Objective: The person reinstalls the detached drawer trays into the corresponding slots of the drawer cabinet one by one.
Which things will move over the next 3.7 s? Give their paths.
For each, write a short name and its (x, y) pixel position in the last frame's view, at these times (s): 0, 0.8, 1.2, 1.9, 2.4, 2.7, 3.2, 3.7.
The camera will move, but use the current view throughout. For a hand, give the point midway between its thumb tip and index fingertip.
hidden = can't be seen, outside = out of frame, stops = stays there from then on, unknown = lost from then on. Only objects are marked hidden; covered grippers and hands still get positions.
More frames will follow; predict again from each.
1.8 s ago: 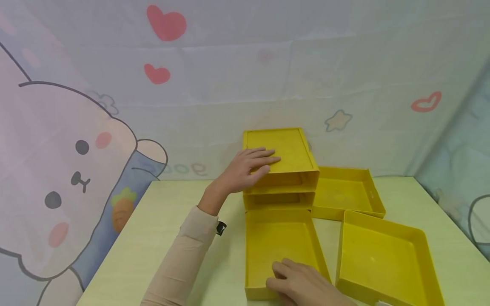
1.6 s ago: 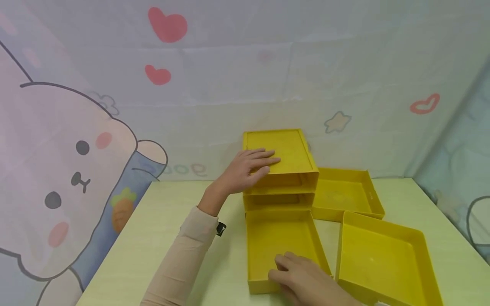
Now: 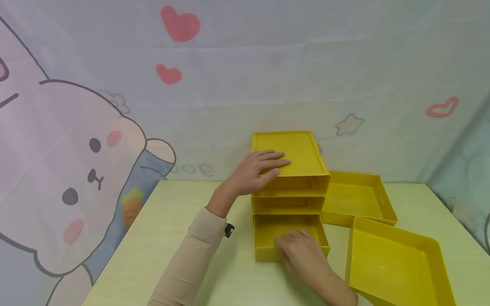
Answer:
yellow drawer tray: (288, 234) (285, 231) (287, 225) (287, 216) stops
right hand: (279, 245) (272, 238) (271, 235) (272, 234) (272, 233) (273, 232) (272, 235) (293, 249)

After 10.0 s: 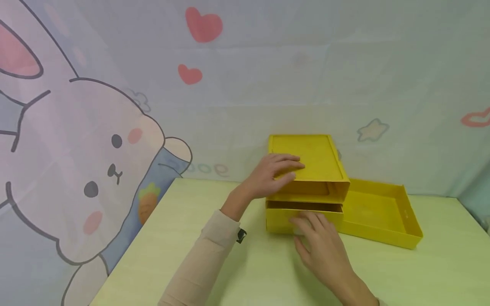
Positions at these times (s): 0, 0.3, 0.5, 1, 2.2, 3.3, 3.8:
right hand: (288, 225) (285, 227) (285, 227) (286, 227) (346, 224) (384, 225) (394, 242)

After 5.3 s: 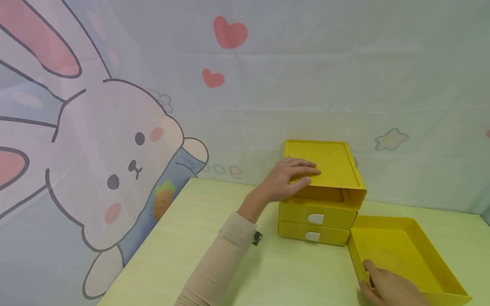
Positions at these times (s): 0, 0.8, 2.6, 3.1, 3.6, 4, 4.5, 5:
yellow drawer tray: (400, 258) (402, 259) (421, 279) (419, 280) (399, 277) (372, 268) (344, 258) (327, 249)
right hand: (350, 270) (380, 288) outside outside outside outside (317, 305) (299, 297)

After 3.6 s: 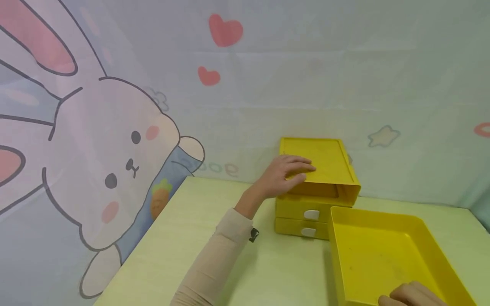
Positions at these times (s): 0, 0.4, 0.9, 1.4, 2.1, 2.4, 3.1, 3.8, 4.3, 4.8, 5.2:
yellow drawer tray: (390, 259) (364, 252) (341, 245) (329, 238) (323, 221) (321, 216) (321, 209) (318, 211) (318, 206) (317, 200) (316, 197)
right hand: (365, 300) (341, 293) (315, 291) (298, 285) (298, 249) (297, 236) (298, 224) (298, 217) (297, 215) (296, 214) (297, 211)

